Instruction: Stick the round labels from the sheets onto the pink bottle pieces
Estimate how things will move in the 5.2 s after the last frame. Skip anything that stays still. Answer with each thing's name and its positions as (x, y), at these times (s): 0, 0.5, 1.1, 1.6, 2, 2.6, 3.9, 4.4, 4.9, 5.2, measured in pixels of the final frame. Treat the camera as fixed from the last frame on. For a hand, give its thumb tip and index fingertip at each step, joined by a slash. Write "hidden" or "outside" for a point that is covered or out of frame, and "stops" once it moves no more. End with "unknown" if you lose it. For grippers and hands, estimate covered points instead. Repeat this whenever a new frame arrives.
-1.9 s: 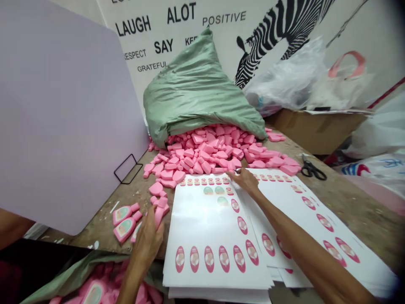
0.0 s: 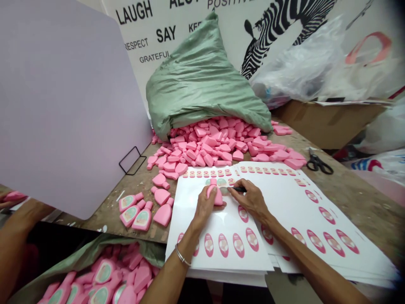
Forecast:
black tweezers: (239, 188) (235, 192) (233, 193) (225, 189) (218, 162) (223, 225) (231, 180) (231, 181) (243, 176) (235, 185)
pink bottle piece: (215, 195) (216, 196) (214, 196) (212, 207) (161, 209) (148, 209) stops
pink bottle piece: hidden hidden hidden hidden hidden (208, 211) (216, 186) stops
round green label: (224, 191) (218, 194) (215, 196) (213, 206) hidden hidden hidden hidden hidden hidden
round green label: hidden hidden hidden hidden (221, 184) (221, 184) (223, 184) (224, 183) (227, 175) (217, 186)
left hand: (217, 186)/(217, 187) (205, 185)/(221, 191) (214, 190)/(220, 190) (221, 211)/(221, 201) (161, 200)/(163, 202) (208, 201)/(213, 206) (222, 180)/(218, 184) (221, 180)/(218, 183) (212, 175)/(215, 179) (205, 176)/(219, 180)
right hand: (230, 187)/(236, 188) (224, 191)/(221, 190) (221, 192)/(219, 192) (217, 191)/(216, 186) (219, 164)/(218, 160) (222, 223)/(212, 210) (229, 180)/(230, 182) (226, 181)/(229, 182) (234, 173)/(234, 173) (224, 182)/(221, 180)

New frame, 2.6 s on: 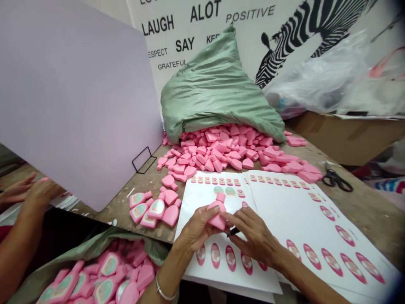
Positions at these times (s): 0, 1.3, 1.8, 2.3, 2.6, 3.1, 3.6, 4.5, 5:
black tweezers: (233, 231) (241, 188) (240, 188) (254, 185) (246, 192) (243, 194) (242, 191) (177, 183) (192, 189)
pink bottle piece: (218, 215) (225, 192) (226, 191) (223, 191) (226, 192) (223, 192) (223, 191) (149, 198) hidden
round green label: (230, 191) (233, 191) (233, 190) (237, 182) (228, 191) (224, 192) (223, 191) hidden hidden
left hand: (219, 205)/(224, 211) (232, 187)/(227, 190) (231, 186)/(228, 189) (222, 180)/(225, 185) (216, 181)/(230, 186) (215, 180)/(229, 187) (229, 194)/(228, 187) (150, 199)/(148, 191) (155, 189)/(156, 181)
right hand: (232, 229)/(223, 214) (238, 188)/(239, 190) (236, 188)/(239, 190) (245, 181)/(245, 180) (235, 188)/(232, 187) (232, 190)/(229, 188) (231, 189)/(234, 183) (173, 185)/(177, 188) (179, 180)/(188, 187)

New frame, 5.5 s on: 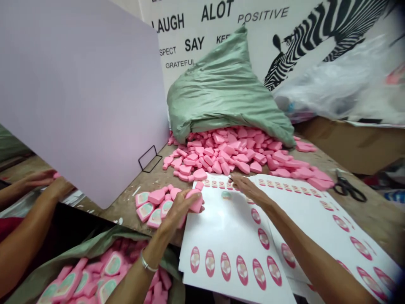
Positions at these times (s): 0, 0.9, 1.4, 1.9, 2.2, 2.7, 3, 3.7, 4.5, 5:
black tweezers: (232, 181) (239, 192) (238, 193) (244, 191) (243, 194) (243, 194) (242, 193) (239, 193) (245, 201) (245, 201)
pink bottle piece: (195, 199) (221, 197) (220, 196) (221, 193) (222, 193) (224, 192) (223, 192) (225, 203) (146, 188) hidden
bunch of pink bottle pieces: (155, 208) (155, 208) (155, 208) (155, 208) (155, 208) (155, 208) (155, 208) (155, 208) (155, 208) (106, 285)
left hand: (202, 195)/(202, 198) (227, 187)/(223, 191) (226, 186)/(223, 191) (212, 181)/(224, 187) (212, 180)/(227, 187) (219, 181)/(228, 188) (231, 196)/(229, 189) (238, 207)/(235, 200) (151, 190)/(153, 184) (109, 239)/(117, 242)
right hand: (234, 178)/(234, 184) (236, 191)/(236, 194) (232, 193)/(237, 194) (234, 189)/(231, 187) (232, 191)/(228, 189) (232, 191)/(229, 190) (231, 190)/(230, 187) (228, 192)/(229, 186) (188, 227)/(181, 189) (137, 286)/(127, 239)

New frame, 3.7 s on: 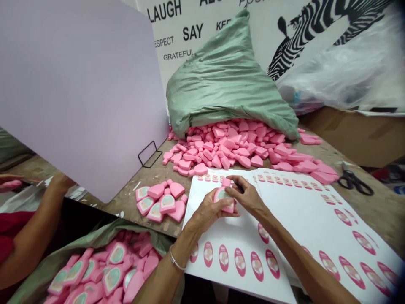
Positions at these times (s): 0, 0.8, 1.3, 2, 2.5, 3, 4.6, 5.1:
black tweezers: (237, 187) (244, 195) (244, 195) (257, 197) (248, 190) (244, 192) hidden (260, 224)
pink bottle piece: (223, 197) (146, 183) hidden hidden hidden hidden hidden hidden
bunch of pink bottle pieces: (159, 201) (159, 201) (116, 270) hidden hidden hidden hidden hidden
pink bottle piece: hidden hidden hidden (200, 170) (206, 168) (234, 200) (212, 212) (241, 232)
left hand: (235, 201)/(233, 194) (151, 184)/(152, 179) (111, 231)/(119, 233) (165, 197)/(170, 202) (199, 174)/(202, 169) (221, 196)/(229, 182) (214, 209)/(213, 209) (244, 225)/(242, 226)
right hand: (226, 186)/(228, 180) (187, 220)/(180, 183) (139, 273)/(129, 231) (258, 202)/(254, 194) (256, 197)/(250, 194) (239, 192)/(246, 202) unknown

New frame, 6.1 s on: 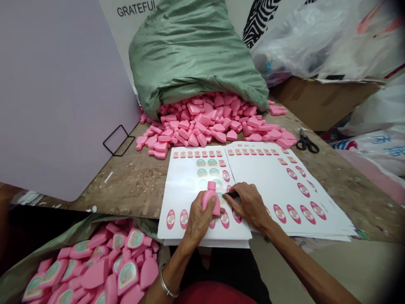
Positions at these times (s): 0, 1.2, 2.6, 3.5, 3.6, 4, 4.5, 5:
black tweezers: (232, 194) (232, 199) (224, 135) (217, 192) (217, 194) (218, 195) (223, 196) (216, 199)
pink bottle piece: (211, 200) (210, 199) (146, 185) (156, 174) stops
round green label: (221, 198) (209, 201) (149, 185) hidden hidden hidden hidden hidden
round green label: (206, 198) (206, 198) (206, 198) (206, 198) (206, 198) (206, 199) (201, 201) (193, 205)
left hand: (217, 195)/(216, 196) (198, 188)/(213, 191) (147, 179)/(147, 182) (196, 190)/(197, 191) (199, 193)/(199, 193) (199, 193)/(199, 192) unknown
right hand: (227, 195)/(231, 196) (220, 197)/(216, 194) (219, 137)/(223, 134) (216, 192)/(217, 193) (215, 193)/(216, 195) (212, 196)/(217, 197) (211, 195)/(211, 191) (201, 199)/(201, 196)

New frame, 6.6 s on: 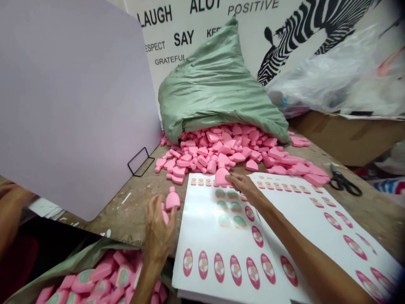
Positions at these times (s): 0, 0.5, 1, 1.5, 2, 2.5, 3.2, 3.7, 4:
black tweezers: (230, 176) (257, 211) (256, 219) (254, 218) (265, 227) (261, 228) (262, 218) (261, 225) (264, 225)
pink bottle piece: (222, 177) (216, 220) (234, 225) (234, 227) (235, 229) (235, 231) (239, 232) (237, 234) (235, 235)
round green label: (240, 222) (240, 222) (240, 222) (244, 221) (241, 230) (237, 231) (240, 232) (248, 223) (244, 228)
left hand: (177, 207)/(169, 196) (224, 215)/(222, 215) (244, 221)/(239, 220) (246, 222)/(239, 220) (225, 212)/(240, 215) (222, 210)/(242, 217) (231, 215)/(237, 219) unknown
right hand: (226, 177)/(232, 186) (251, 211)/(250, 211) (251, 218)/(251, 220) (246, 218)/(251, 219) (250, 223)/(245, 219) (245, 224)/(241, 222) (252, 223)/(253, 206) (250, 221)/(251, 229) (250, 227)/(252, 231)

